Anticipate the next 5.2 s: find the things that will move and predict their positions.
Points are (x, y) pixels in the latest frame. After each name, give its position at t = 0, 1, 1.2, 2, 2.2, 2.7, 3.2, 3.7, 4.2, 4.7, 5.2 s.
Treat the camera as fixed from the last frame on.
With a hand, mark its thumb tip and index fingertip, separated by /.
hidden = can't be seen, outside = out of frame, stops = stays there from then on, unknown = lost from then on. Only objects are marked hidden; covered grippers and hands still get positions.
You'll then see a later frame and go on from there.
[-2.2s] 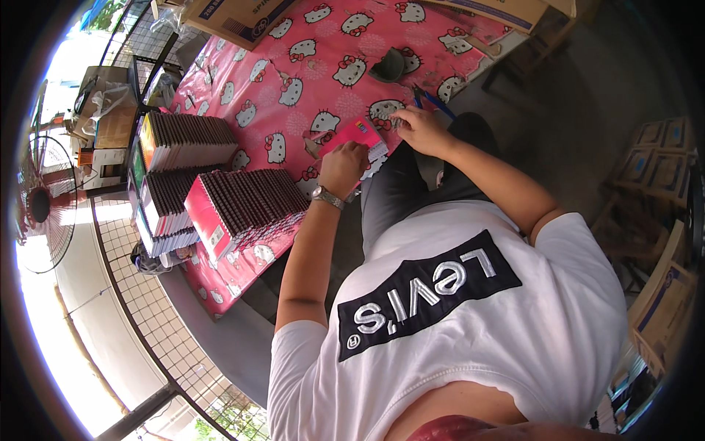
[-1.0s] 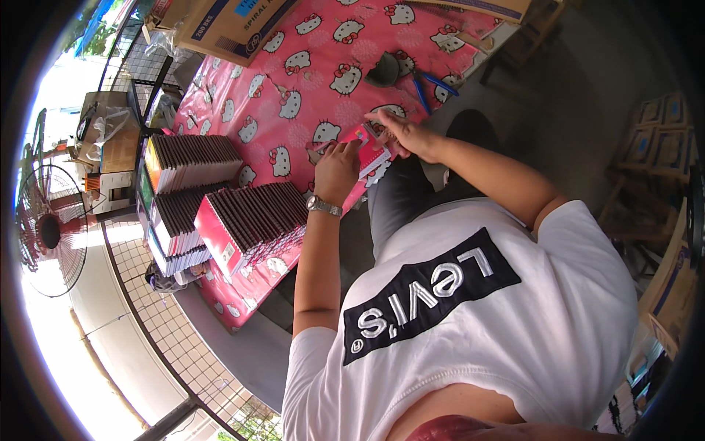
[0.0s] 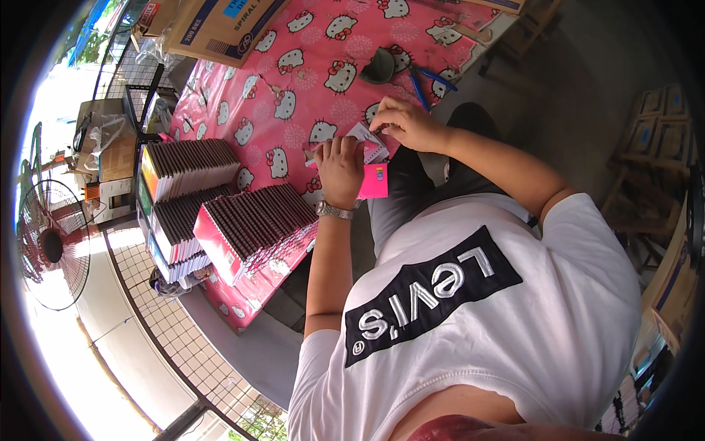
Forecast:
dark green rubber pad: (379, 67) (379, 67) (379, 67) (367, 85) (362, 129) (366, 127) (363, 129) (347, 127) (347, 90) (375, 61) (375, 61)
blue-handled pliers: (425, 83) (425, 83) (425, 83) (425, 83) (425, 83) (425, 83) (425, 83) (425, 83) (425, 83) (392, 111) (339, 163)
pink pocket notebook: (361, 144) (362, 143) (363, 143) (353, 146) (357, 151) (357, 152) (355, 150) (353, 143) (352, 142) (345, 129) (340, 121)
left hand: (360, 145)/(354, 139) (360, 148)/(358, 141) (360, 147)/(357, 137) (356, 153)/(349, 142) (356, 157)/(346, 144) (358, 151)/(345, 139) (344, 154)/(335, 143) (339, 154)/(331, 141) (336, 152)/(327, 145) (321, 150)/(319, 144) (319, 151)/(317, 142)
right hand: (385, 132)/(374, 128) (388, 134)/(375, 131) (387, 133)/(377, 131) (370, 100)/(364, 89) (367, 132)/(358, 133) (376, 128)/(370, 127) (375, 127)/(371, 123) (354, 127)/(349, 123) (360, 104)/(353, 97) (398, 128)/(396, 99) (352, 170)/(337, 146)

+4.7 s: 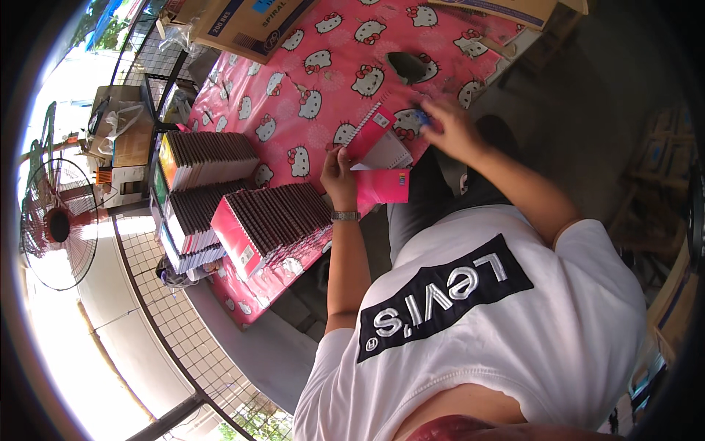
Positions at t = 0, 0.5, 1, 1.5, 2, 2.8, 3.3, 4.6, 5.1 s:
blue-handled pliers: (424, 117) (370, 164) (430, 102) (438, 96) stops
pink pocket notebook: (369, 132) (364, 124) (203, 199) (232, 239) stops
pink pocket notebook: hidden hidden hidden hidden (373, 179) (373, 153) (378, 150) (384, 153) (385, 156)
left hand: (345, 151)/(343, 145) (342, 152)/(341, 143) (206, 242)/(198, 242) (232, 272)/(228, 271) (396, 199)/(394, 180) (385, 172)/(384, 154) (386, 164)/(387, 151) (366, 152)/(361, 143) (375, 155)/(374, 136)
right hand: (423, 135)/(422, 106) (375, 173)/(363, 148) (428, 114)/(420, 91) (401, 182)/(404, 158) (400, 180)/(398, 164) (455, 21)/(454, 14) (451, 12)/(448, 3) (411, 130)/(404, 121) (398, 142)/(386, 136)

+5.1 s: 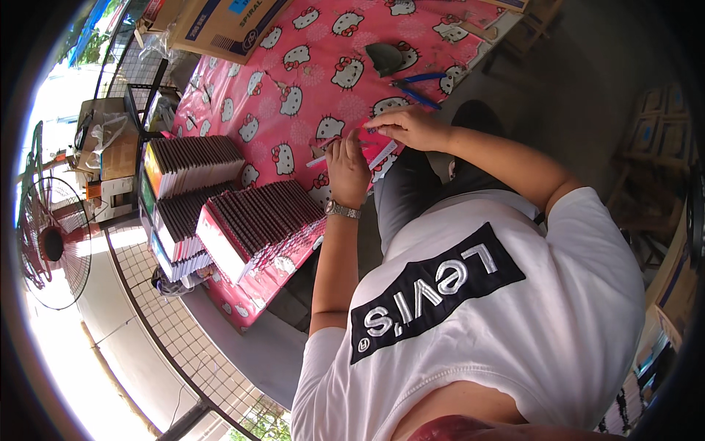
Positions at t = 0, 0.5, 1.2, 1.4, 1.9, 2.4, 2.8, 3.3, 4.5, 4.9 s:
dark green rubber pad: (384, 57) (384, 57) (384, 57) (377, 67) (374, 128) (353, 141) (346, 139) (370, 84) stops
blue-handled pliers: (415, 87) (415, 87) (415, 87) (415, 87) (415, 87) (415, 87) (415, 87) (417, 109) (430, 81) (430, 81)
pink pocket notebook: (369, 149) (370, 149) (364, 146) (367, 139) (367, 148) (361, 151) (359, 147) (349, 134) (215, 238) (215, 238)
left hand: (359, 149)/(356, 129) (360, 146)/(347, 124) (363, 152)/(356, 142) (364, 151)/(358, 142) (369, 155)/(357, 143) (344, 158)/(335, 146) (344, 155)/(334, 144) (330, 156)/(328, 149) (193, 226)/(177, 205) (387, 159)/(379, 150)
right hand: (382, 133)/(369, 128) (378, 135)/(366, 133) (364, 141)/(357, 131) (382, 78)/(373, 70) (381, 126)/(381, 132) (361, 129)/(361, 130) (353, 130)/(351, 131) (415, 122)/(408, 95) (419, 22)/(416, 10) (420, 16)/(409, 3)

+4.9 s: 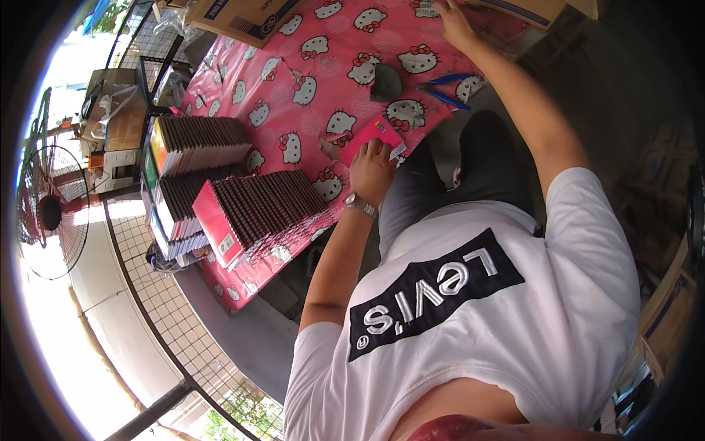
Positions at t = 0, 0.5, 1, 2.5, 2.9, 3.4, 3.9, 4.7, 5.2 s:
dark green rubber pad: (386, 83) (386, 83) (386, 83) (386, 83) (386, 83) (379, 94) (392, 125) (369, 123) (387, 74)
white spiral coil: (425, 9) (397, 131) (389, 143) (374, 126) (377, 126) hidden hidden hidden (350, 120)
left hand: (393, 161)/(386, 151) (380, 156)/(381, 148) (374, 149)/(377, 141) (362, 142)/(365, 133) (375, 145)/(372, 131) (372, 144)/(363, 136) (385, 155)/(374, 143) (355, 148)/(349, 138) (341, 146)/(339, 140)
right hand: (440, 21)/(430, 6) (407, 139)/(401, 133) (403, 150)/(397, 142) (398, 123)/(380, 125) (390, 133)/(376, 118) (382, 115)/(368, 97) (393, 141)/(379, 137) (364, 133)/(353, 127) (387, 96)/(389, 61)

